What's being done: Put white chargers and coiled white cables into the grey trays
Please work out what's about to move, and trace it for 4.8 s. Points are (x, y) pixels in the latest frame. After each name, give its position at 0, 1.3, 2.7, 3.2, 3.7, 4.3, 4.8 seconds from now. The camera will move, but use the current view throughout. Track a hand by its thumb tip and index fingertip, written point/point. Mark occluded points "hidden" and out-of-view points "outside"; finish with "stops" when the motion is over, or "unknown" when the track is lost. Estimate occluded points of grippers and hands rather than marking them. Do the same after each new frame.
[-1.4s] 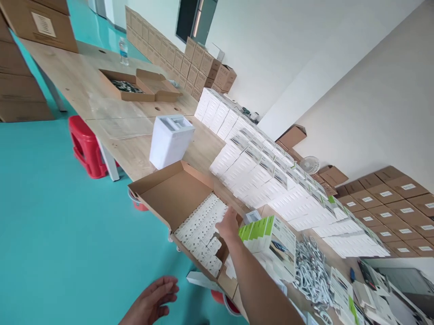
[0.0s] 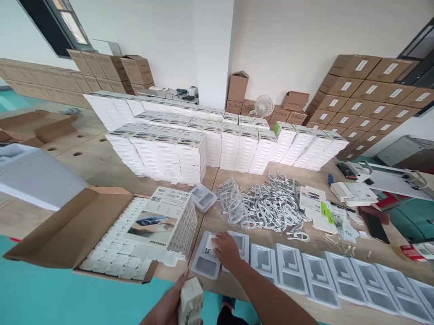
white charger: hidden (233, 277) (262, 253) stops
white charger: hidden hidden (291, 248) hidden hidden (289, 251) (290, 258)
right hand: (215, 250)/(208, 242) (248, 284)/(244, 274) (297, 254)/(290, 241) unknown

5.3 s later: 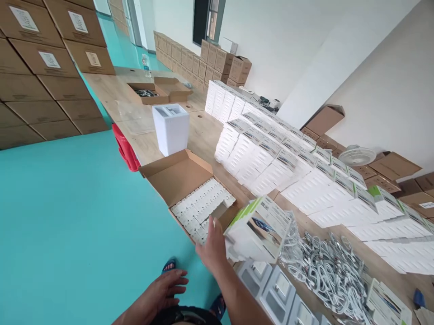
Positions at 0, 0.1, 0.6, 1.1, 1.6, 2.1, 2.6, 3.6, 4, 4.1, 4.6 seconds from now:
left hand: (183, 264)/(187, 271) (169, 263)/(175, 269) (146, 252)/(157, 259) (144, 257)/(155, 261) (195, 244)/(201, 254) unknown
right hand: (201, 246)/(210, 217) (198, 239)/(209, 211) (193, 241)/(203, 211) (196, 239)/(206, 210) (177, 279)/(189, 237) outside/(312, 304) outside outside outside outside outside

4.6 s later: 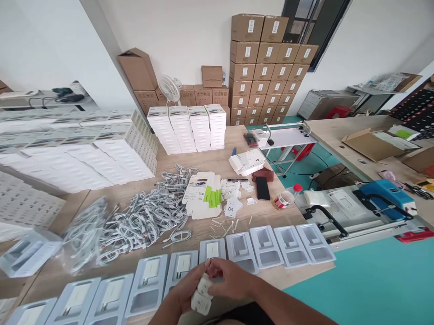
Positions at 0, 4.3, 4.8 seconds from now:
white charger: (205, 285) (237, 241) (237, 241)
white charger: (201, 303) (261, 236) (261, 236)
right hand: (211, 290)/(208, 277) outside/(156, 323) (301, 236)/(290, 227)

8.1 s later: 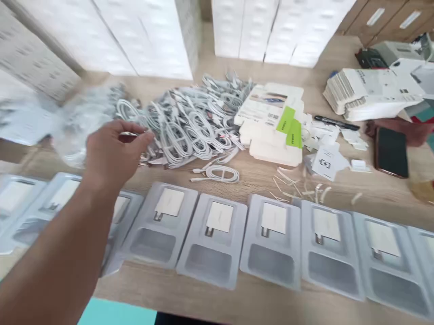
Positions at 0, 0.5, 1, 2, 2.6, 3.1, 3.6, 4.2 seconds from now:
coiled white cable: (134, 117) hidden outside outside (269, 316) (270, 309) (269, 303) (264, 299)

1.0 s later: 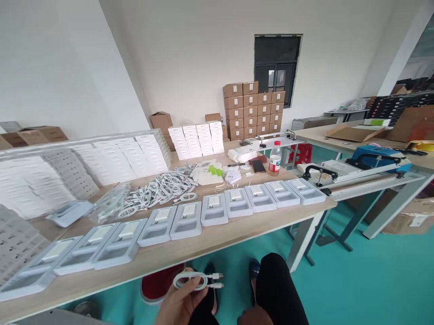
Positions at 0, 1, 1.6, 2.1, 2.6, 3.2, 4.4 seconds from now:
coiled white cable: (193, 281) (258, 296) (253, 298) (254, 293) (253, 291) (251, 296) (250, 292)
left hand: (200, 273)/(193, 270) (251, 287)/(251, 302) (250, 287)/(246, 308) (249, 286)/(251, 302) (253, 292)/(253, 288) (250, 292)/(253, 296) (252, 292)/(255, 291)
right hand: (232, 321)/(231, 320) (264, 289)/(265, 291) (259, 289)/(258, 298) (252, 290)/(253, 294) (263, 286)/(265, 274) (261, 299)/(259, 302) (254, 288)/(256, 286)

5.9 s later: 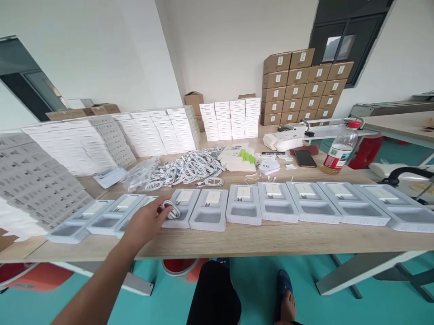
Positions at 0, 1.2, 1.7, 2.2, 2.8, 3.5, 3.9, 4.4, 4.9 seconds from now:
coiled white cable: (213, 181) (213, 181) (217, 178) (263, 262) outside (279, 313) (280, 315) (281, 319) (280, 309)
left hand: (169, 204)/(169, 198) (179, 204)/(176, 209) (224, 173)/(223, 169) (261, 249)/(251, 240) (277, 311)/outside (277, 304)/(265, 322) (277, 305)/(264, 322) outside (276, 318)/(281, 317)

